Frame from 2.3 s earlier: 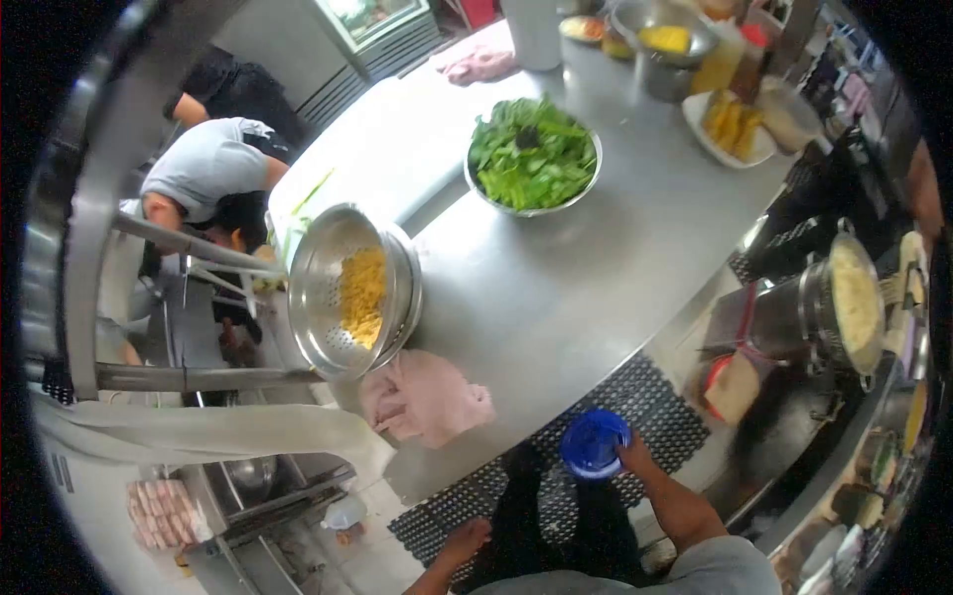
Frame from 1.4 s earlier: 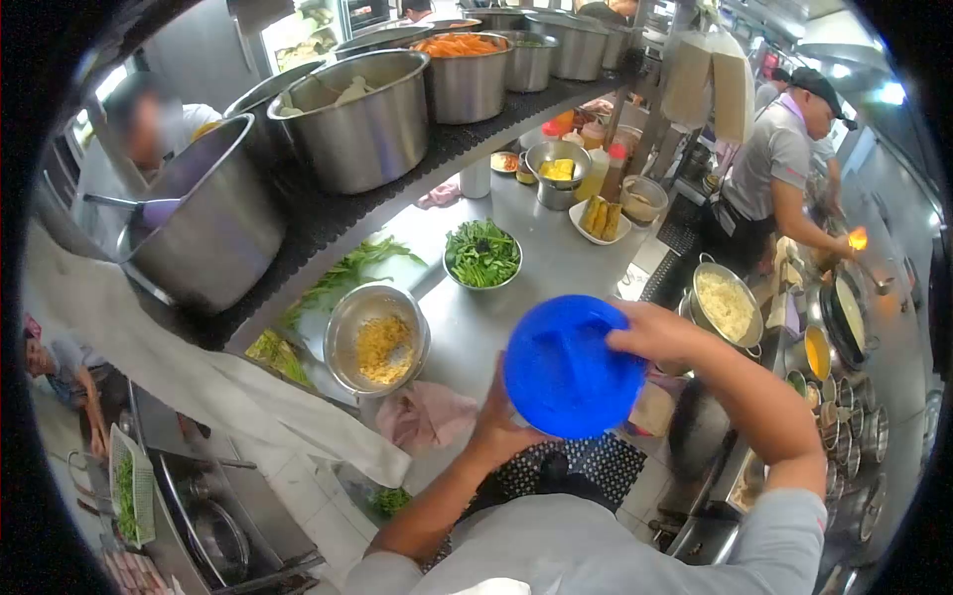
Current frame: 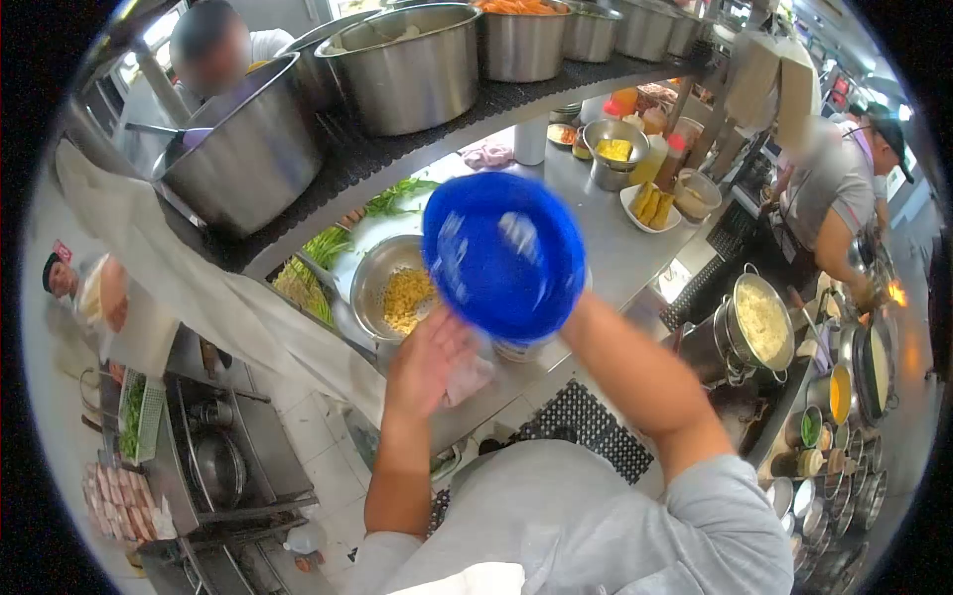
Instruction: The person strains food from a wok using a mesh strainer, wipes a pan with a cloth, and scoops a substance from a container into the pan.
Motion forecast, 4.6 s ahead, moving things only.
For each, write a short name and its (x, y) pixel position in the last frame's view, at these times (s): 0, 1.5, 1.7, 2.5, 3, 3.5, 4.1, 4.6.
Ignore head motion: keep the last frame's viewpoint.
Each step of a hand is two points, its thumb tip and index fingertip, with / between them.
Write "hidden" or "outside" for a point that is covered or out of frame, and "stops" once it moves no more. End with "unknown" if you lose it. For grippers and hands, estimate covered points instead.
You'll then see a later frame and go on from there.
round blue plastic lid: (503, 256) (455, 412) (453, 410) (454, 383) (457, 388) (487, 402) (626, 485) (693, 522)
large metal spoon: hidden hidden hidden (532, 280) (545, 306) (565, 302) (796, 567) outside
left hand: (427, 321)/(446, 296) (388, 424)/(411, 411) (392, 424)/(408, 407) (391, 392)/(412, 389) (399, 385)/(413, 382) (429, 393)/(445, 391) (599, 463)/(601, 468) (690, 504)/(684, 508)
right hand: (503, 194)/(472, 209) (528, 299)/(540, 294) (522, 293)/(532, 291) (564, 277)/(575, 279) (572, 304)/(569, 318) (615, 320)/(608, 331) outside outside

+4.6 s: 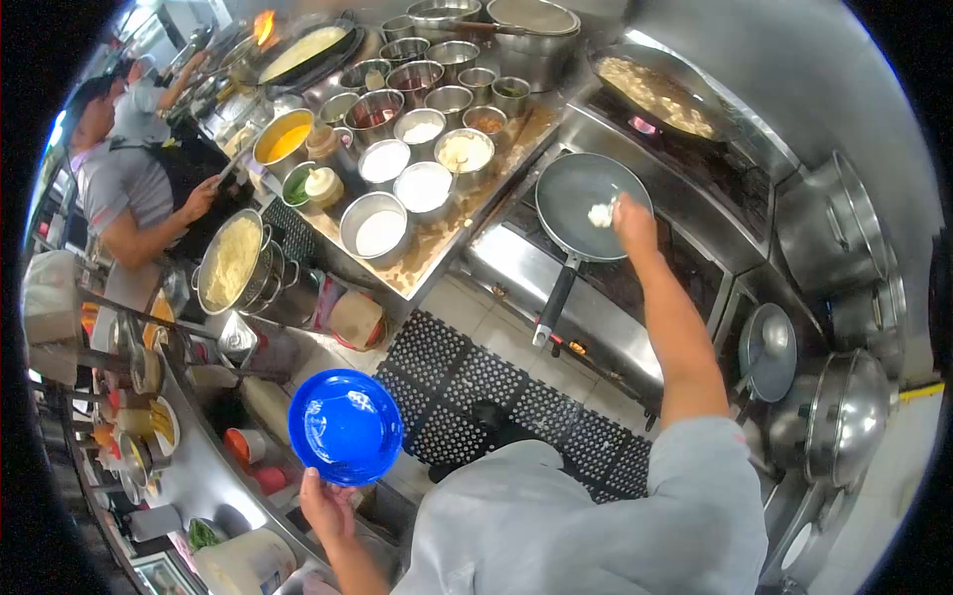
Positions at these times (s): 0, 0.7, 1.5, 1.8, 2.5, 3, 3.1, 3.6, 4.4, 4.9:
round blue plastic lid: (345, 427) (345, 426) (311, 572) outside outside outside outside (319, 548) (308, 461) (293, 467)
large metal spoon: (610, 213) (617, 196) (173, 405) (203, 591) (216, 591) (209, 578) (206, 573) (210, 391) (608, 196) (610, 196)
left hand: (307, 466)/(322, 460) (310, 467)/(323, 461) outside/(321, 592) outside outside outside outside (316, 590)/(315, 571) (303, 521)/(292, 495) (288, 528)/(288, 507)
right hand: (617, 199)/(622, 200) (626, 187)/(630, 193) (171, 365)/(175, 370) (173, 572)/(180, 567) (192, 577)/(199, 572) (183, 551)/(190, 551) (180, 544)/(186, 545) (236, 333)/(245, 343) (618, 184)/(624, 189) (621, 182)/(625, 189)

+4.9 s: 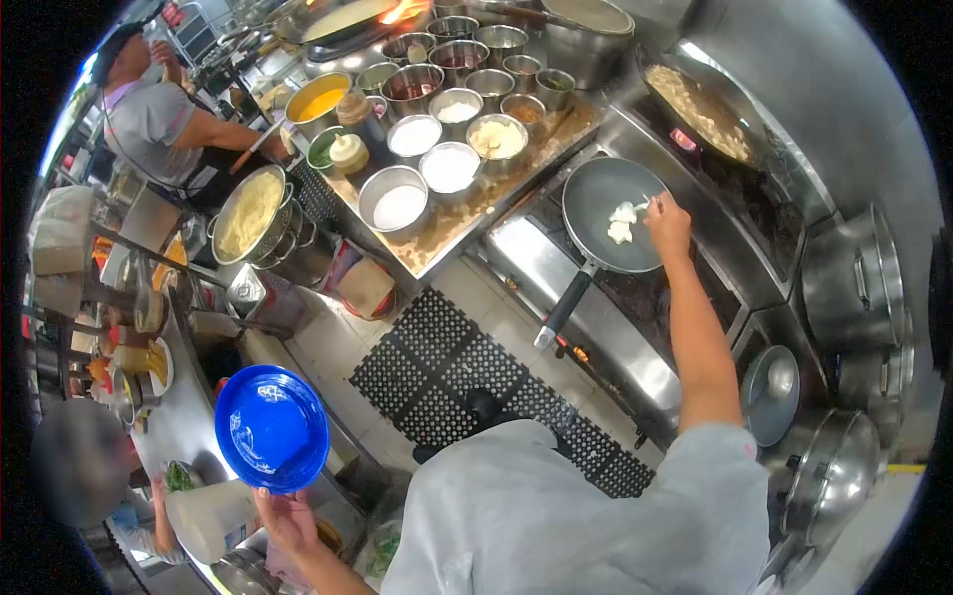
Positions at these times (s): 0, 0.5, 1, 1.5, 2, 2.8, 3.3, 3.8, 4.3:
round blue plastic lid: (272, 428) (233, 441) outside outside (171, 570) (189, 525) (197, 519) (186, 497) (270, 422)
translucent plastic tub of pale fat: (214, 519) (214, 519) (214, 519) (214, 519) (214, 519) (226, 518) (234, 517) hidden hidden
large metal spoon: (639, 207) (665, 203) (339, 205) (169, 546) hidden hidden hidden hidden hidden
left hand: (257, 487)/(261, 466) (227, 501)/(230, 479) outside outside (199, 582)/(175, 575) (183, 535)/(177, 550) (229, 511)/(216, 532) (182, 514)/(195, 507) (269, 445)/(260, 447)
right hand: (652, 195)/(655, 203) (700, 216)/(697, 215) (386, 179)/(385, 191) (158, 539)/(157, 531) (131, 532)/(140, 518) (170, 518)/(156, 505) (160, 497)/(160, 498) (172, 485)/(187, 466) (280, 415)/(274, 393)

